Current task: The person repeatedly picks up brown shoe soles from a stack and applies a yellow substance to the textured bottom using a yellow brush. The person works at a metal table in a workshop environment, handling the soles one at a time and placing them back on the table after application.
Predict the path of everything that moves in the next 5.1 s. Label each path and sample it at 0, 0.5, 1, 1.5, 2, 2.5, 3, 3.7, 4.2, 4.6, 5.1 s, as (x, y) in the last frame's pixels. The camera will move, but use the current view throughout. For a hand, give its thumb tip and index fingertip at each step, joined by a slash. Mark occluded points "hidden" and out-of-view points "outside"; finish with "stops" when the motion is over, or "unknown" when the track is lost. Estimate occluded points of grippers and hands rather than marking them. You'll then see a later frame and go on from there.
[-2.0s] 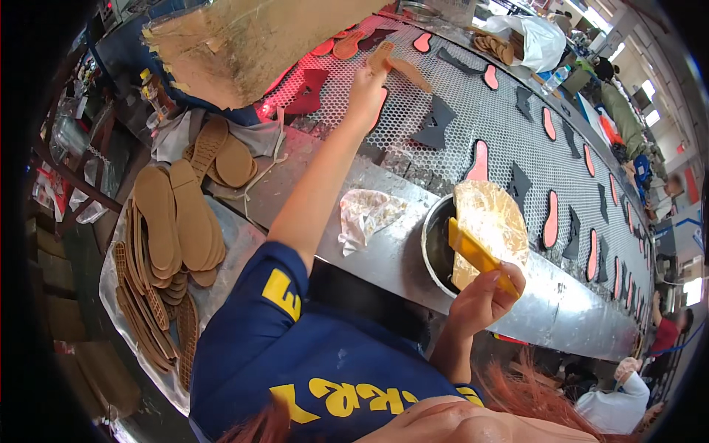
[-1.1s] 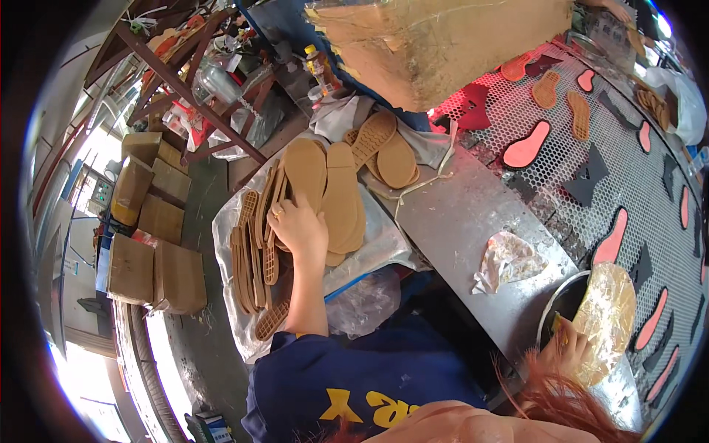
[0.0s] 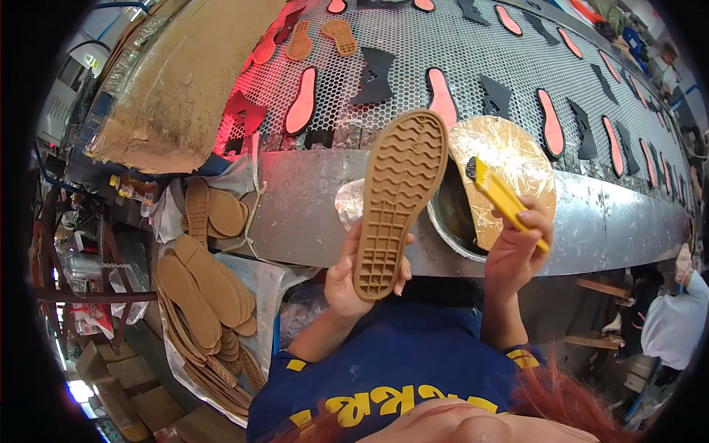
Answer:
yellow glue brush: (504, 199) (482, 189) (452, 234) (418, 293) (427, 285) (443, 259) (482, 221) (510, 232) (487, 265) (467, 283) (431, 323)
brown rubber shoe sole: (397, 202) (434, 220) (433, 225) (409, 221) (399, 234) (409, 241) (397, 261) (392, 294) (422, 320) (411, 324) (394, 302)
left hand: (342, 258)/(372, 210) (372, 284)/(403, 230) (351, 273)/(396, 224) (325, 234)/(383, 193) (323, 224)/(388, 197) (330, 224)/(395, 204) (388, 267)/(349, 196) (424, 264)/(388, 229) (451, 283)/(421, 261) (453, 285)/(414, 255) (452, 227)/(417, 211)
right hand: (534, 233)/(523, 212) (490, 236)/(490, 201) (465, 272)/(465, 246) (429, 321)/(432, 301) (461, 297)/(448, 291) (493, 239)/(473, 246) (489, 223)/(486, 218) (538, 254)/(524, 239) (489, 305)/(503, 270) (461, 331)/(482, 291) (423, 388)/(452, 340)

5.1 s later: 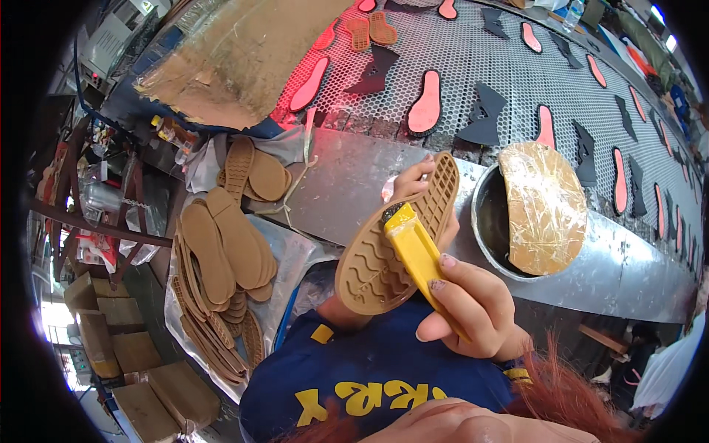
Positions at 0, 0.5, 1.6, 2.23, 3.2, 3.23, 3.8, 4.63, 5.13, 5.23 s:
yellow glue brush: (423, 264) (405, 279) (500, 232) (504, 189) (492, 217) (490, 220) (517, 226) (459, 291) (461, 296) (457, 307)
brown rubber shoe sole: (397, 237) (408, 230) (404, 202) (435, 226) (438, 230) (438, 233) (450, 235) (457, 229) (452, 230) (450, 229)
left hand: (457, 211)/(428, 182) (460, 225)/(452, 191) (426, 262)/(437, 185) (381, 238)/(453, 242) (411, 205)/(461, 216) (410, 208)/(460, 218) (428, 205)/(485, 214) (414, 191)/(490, 190) (426, 198)/(486, 196) (425, 197)/(483, 197)
right hand: (405, 329)/(438, 282) (392, 366)/(422, 306) (499, 245)/(522, 239) (503, 201)/(505, 187) (468, 249)/(468, 241) (472, 245)/(471, 234) (522, 227)/(530, 217) (433, 325)/(472, 303) (435, 328)/(476, 306) (433, 340)/(469, 318)

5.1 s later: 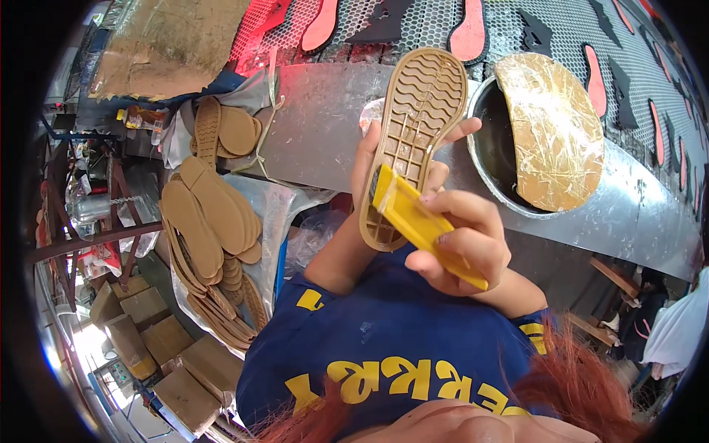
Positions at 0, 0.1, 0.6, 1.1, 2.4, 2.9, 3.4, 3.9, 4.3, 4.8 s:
yellow glue brush: (427, 226) (424, 239) (441, 189) (502, 140) (519, 140) (517, 141) (501, 153) stops
brown rubber shoe sole: (412, 146) (412, 146) (410, 148) (395, 163) outside hidden hidden hidden hidden hidden
brown rubber shoe sole: hidden hidden hidden (189, 225) (189, 225) (186, 213) (191, 191) (185, 177) (200, 140) (273, 107)
brown rubber shoe sole: hidden hidden hidden hidden hidden hidden hidden hidden (138, 152) (256, 122)
left hand: (372, 112)/(454, 103) (375, 112)/(453, 106) (372, 117)/(437, 109) (353, 142)/(415, 145) (240, 222)/(197, 221) (238, 240)/(213, 209) (177, 207)/(164, 195) (170, 184)/(163, 188) (156, 168)/(154, 165) (246, 102)/(221, 101)
right hand: (400, 266)/(444, 238) (401, 280)/(438, 253) (441, 206)/(442, 191) (508, 149)/(510, 135) (535, 142)/(535, 134) (520, 149)/(520, 137) (506, 159)/(501, 147) (507, 162)/(505, 150) (505, 158)/(504, 147) (502, 161)/(500, 149)

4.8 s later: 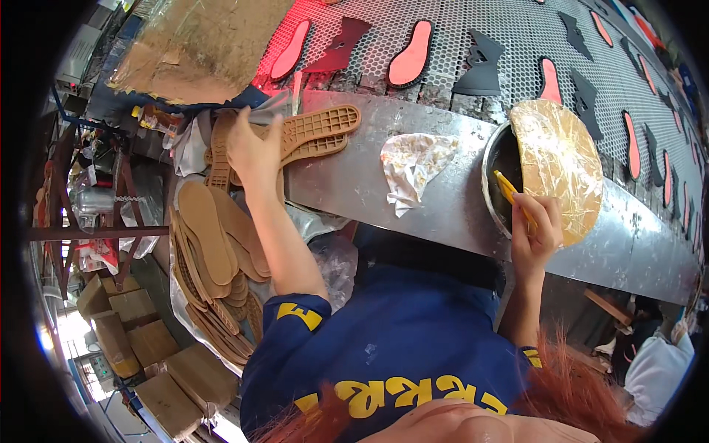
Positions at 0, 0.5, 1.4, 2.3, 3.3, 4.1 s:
yellow glue brush: (514, 198) (517, 199) (545, 197) (527, 201) (476, 267) (486, 280)
brown rubber shoe sole: (297, 131) (303, 127) (384, 155) (470, 232) (459, 195) (469, 205)
left hand: (273, 122)/(246, 117) (269, 139)/(233, 131) (345, 146)/(409, 130) (423, 207)/(485, 210) (412, 156)/(479, 157) (451, 163)/(495, 184)
right hand: (518, 205)/(518, 195) (520, 204)/(523, 196) (563, 207)/(564, 194) (528, 233)/(542, 216) (477, 299)/(494, 279) (515, 289)/(520, 283)

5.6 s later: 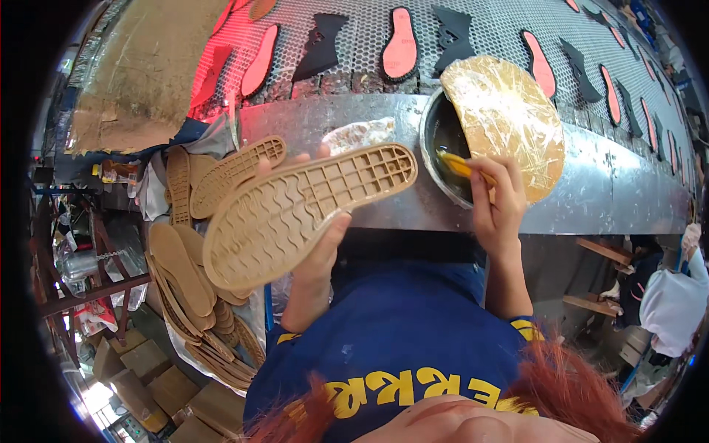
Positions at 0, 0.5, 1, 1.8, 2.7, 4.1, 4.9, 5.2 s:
yellow glue brush: (468, 169) (498, 171) (438, 195) (329, 259) (348, 283) (416, 177) (408, 180) (428, 140)
brown rubber shoe sole: (305, 210) (321, 219) (345, 235) (344, 214) (346, 241) (315, 167) (342, 189) (342, 192)
left hand: (346, 215)/(269, 160) (363, 234)/(283, 187) (340, 244)/(317, 176) (405, 207)/(394, 151) (393, 270)/(389, 177) (304, 180)/(338, 142) (308, 172)/(370, 175) (328, 172)/(378, 181)
right hand: (475, 174)/(473, 164) (523, 205)/(517, 187) (439, 265)/(448, 222) (353, 336)/(355, 296) (411, 387)/(390, 326) (412, 196)/(439, 181) (393, 180)/(385, 161) (402, 161)/(392, 137)

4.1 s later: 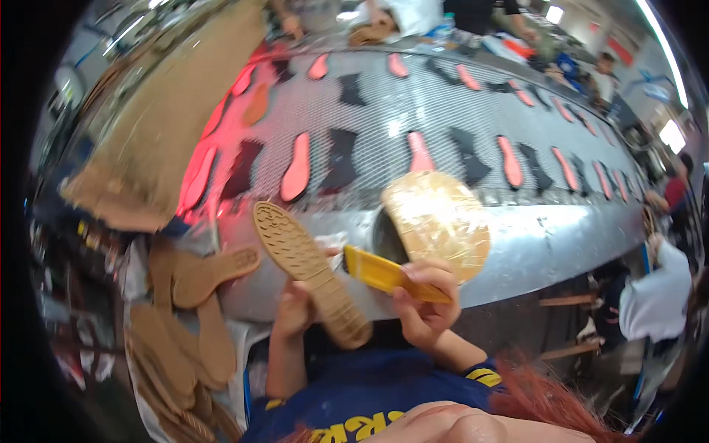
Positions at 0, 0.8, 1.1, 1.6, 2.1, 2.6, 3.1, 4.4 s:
yellow glue brush: (393, 277) (385, 280) (398, 249) (369, 297) (334, 358) (441, 260) (433, 257) (399, 245)
brown rubber shoe sole: (310, 271) (331, 289) (332, 292) (334, 288) (329, 281) (292, 124) (250, 129) (250, 129)
brown rubber shoe sole: (213, 276) (213, 276) (213, 276) (213, 276) (213, 276) (213, 276) (210, 272) (253, 234)
left hand: (300, 281)/(324, 251) (302, 275)/(353, 278) (316, 276)/(359, 283) (317, 267)/(363, 267) (311, 258)/(354, 247) (261, 116)/(291, 106) (253, 265)/(215, 244) (267, 251)/(266, 235)
right hand: (391, 291)/(411, 278) (373, 281)/(368, 267) (379, 266)/(371, 248) (360, 299)/(351, 282) (332, 346)/(314, 335) (428, 259)/(434, 250) (425, 257)/(426, 248) (413, 246)/(408, 239)

